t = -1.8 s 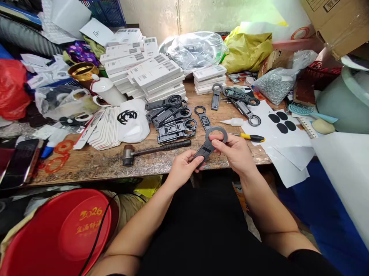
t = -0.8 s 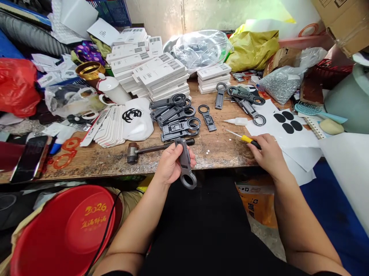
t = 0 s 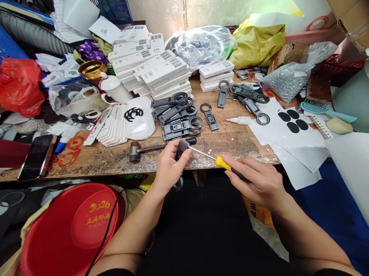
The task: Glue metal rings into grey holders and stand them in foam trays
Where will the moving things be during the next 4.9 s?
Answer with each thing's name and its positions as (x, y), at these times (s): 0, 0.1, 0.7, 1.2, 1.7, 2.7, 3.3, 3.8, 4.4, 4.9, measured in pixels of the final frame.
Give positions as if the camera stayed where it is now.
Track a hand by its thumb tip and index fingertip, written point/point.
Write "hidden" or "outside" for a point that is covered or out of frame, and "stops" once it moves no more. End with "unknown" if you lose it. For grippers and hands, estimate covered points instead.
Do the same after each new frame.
grey ring-ended folding holder: (181, 157) (181, 156) (181, 153) (179, 153) (181, 151) (206, 155) (192, 160) (211, 147) (199, 139) (194, 139)
yellow and black screwdriver: (221, 162) (221, 162) (222, 163) (221, 162) (217, 167) (253, 140) stops
left hand: (191, 150)/(187, 144) (190, 150)/(186, 144) (190, 149)/(186, 143) (187, 151)/(183, 141) (187, 151)/(183, 137) (196, 154)/(195, 147) (194, 146)/(191, 143) (209, 160)/(204, 147) (198, 141)/(201, 148) (195, 138)/(197, 144)
right hand: (230, 170)/(222, 155) (229, 171)/(221, 155) (232, 174)/(224, 157) (226, 170)/(219, 156) (217, 175)/(211, 169) (215, 151)/(217, 156) (197, 178)/(197, 172) (223, 127)/(219, 139) (194, 163)/(194, 155) (197, 167)/(190, 164)

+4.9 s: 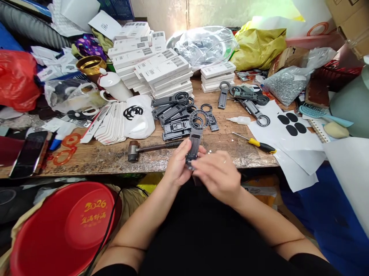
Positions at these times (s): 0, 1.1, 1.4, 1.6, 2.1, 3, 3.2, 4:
grey ring-ended folding holder: (195, 140) (215, 149) (188, 162) (209, 154) (177, 157) (183, 152) (182, 152) (176, 148)
yellow and black screwdriver: (254, 143) (254, 143) (254, 143) (254, 143) (254, 143) (223, 163) (221, 163) (227, 158)
left hand: (196, 139)/(197, 145) (206, 155)/(197, 157) (197, 143)/(189, 149) (198, 155)/(195, 152) (173, 139)/(177, 147) (193, 152)/(188, 144) (192, 153)/(186, 143) (186, 147)/(176, 137)
right hand: (197, 169)/(191, 165) (235, 139)/(226, 133) (194, 204)/(188, 177) (233, 149)/(221, 145) (240, 149)/(240, 136) (230, 172)/(222, 156) (228, 173)/(219, 159) (230, 164)/(225, 153)

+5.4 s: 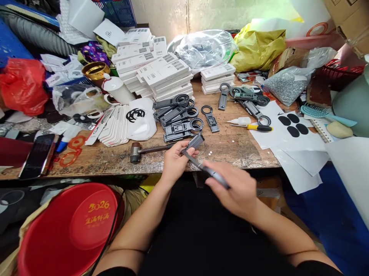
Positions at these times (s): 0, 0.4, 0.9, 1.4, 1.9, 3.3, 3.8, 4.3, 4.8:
grey ring-ended folding holder: (197, 162) (217, 154) (199, 148) (187, 148) (203, 150) (203, 162) (192, 158) (176, 168) (175, 167)
yellow and black screwdriver: (251, 127) (251, 127) (251, 127) (251, 127) (251, 127) (251, 126) (238, 156) (217, 165) (218, 163)
left hand: (197, 147)/(193, 144) (208, 166)/(205, 154) (199, 149)/(203, 159) (189, 136)/(195, 142) (196, 148)/(209, 158) (198, 174)/(206, 163) (185, 155)/(179, 145) (181, 148)/(180, 151) (185, 149)/(182, 152)
right hand: (205, 180)/(199, 166) (232, 133)/(226, 144) (203, 166)/(201, 147) (198, 185)/(191, 184) (211, 156)/(207, 155) (250, 130)/(253, 120) (238, 163)/(234, 152) (223, 174)/(215, 159) (226, 173)/(217, 160)

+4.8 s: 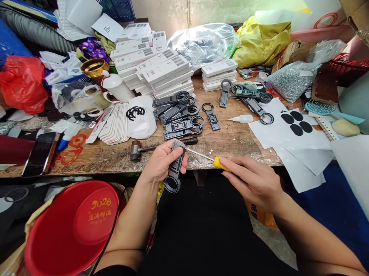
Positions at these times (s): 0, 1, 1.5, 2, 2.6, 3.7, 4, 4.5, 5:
grey ring-ended folding holder: (175, 166) (173, 168) (171, 163) (207, 156) (202, 148) (211, 150) (217, 154) (191, 166) (205, 155)
yellow and black screwdriver: (219, 163) (221, 168) (249, 138) (251, 126) stops
left hand: (185, 148)/(182, 151) (191, 159)/(181, 162) (170, 134)/(172, 140) (177, 133)/(197, 148) (203, 149)/(203, 149) (209, 164)/(214, 149) (210, 164)/(211, 152) (200, 149)/(194, 157) (195, 167)/(198, 168)
right hand: (227, 172)/(218, 160) (218, 173)/(216, 174) (247, 141)/(249, 137) (219, 154)/(216, 158) (201, 163)/(197, 147) (205, 159)/(211, 136) (227, 139)/(225, 140) (193, 207)/(191, 177) (226, 135)/(223, 141)

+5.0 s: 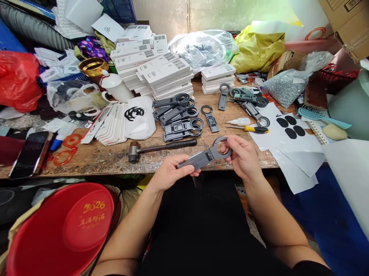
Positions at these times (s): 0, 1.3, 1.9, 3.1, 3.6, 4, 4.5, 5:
grey ring-ended folding holder: (206, 156) (185, 123) stops
grey ring-ended folding holder: (210, 118) (221, 112) (211, 151) (216, 153) (201, 146) (206, 145) (184, 141) (202, 151)
left hand: (196, 169)/(198, 170) (194, 143)/(193, 137) (201, 158)/(195, 159) (209, 167)/(206, 150) (198, 146)/(201, 155) (205, 148)/(207, 155) (193, 139)/(193, 137) (195, 155)/(209, 158)
right hand: (227, 137)/(222, 143) (216, 122)/(218, 115) (221, 144)/(218, 139) (228, 135)/(225, 143) (203, 160)/(197, 147) (206, 163)/(200, 160) (199, 187)/(187, 187) (208, 169)/(199, 169)

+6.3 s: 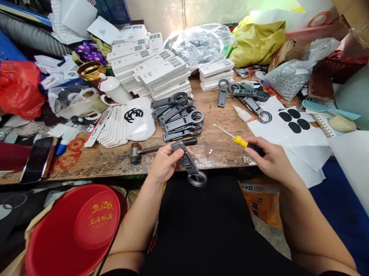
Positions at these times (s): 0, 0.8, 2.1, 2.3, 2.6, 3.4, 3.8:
grey ring-ended folding holder: (189, 163) (177, 170) (199, 155) (193, 152) (192, 157) (192, 146) (196, 152)
yellow and black screwdriver: (240, 141) (224, 165) (244, 133) stops
small black-handled mallet: (158, 149) (158, 149) (158, 148) (159, 149) (145, 155) (113, 155) (113, 155)
left hand: (185, 151)/(184, 152) (186, 159)/(187, 160) (167, 151)/(167, 145) (160, 151)/(166, 145) (145, 155)/(153, 152) (187, 150)/(192, 145) (191, 157)/(195, 151)
right hand: (244, 149)/(240, 141) (231, 173)/(221, 160) (209, 150)/(204, 149) (202, 147)/(198, 147) (202, 145)/(197, 146) (226, 127)/(220, 125) (195, 125)/(192, 122)

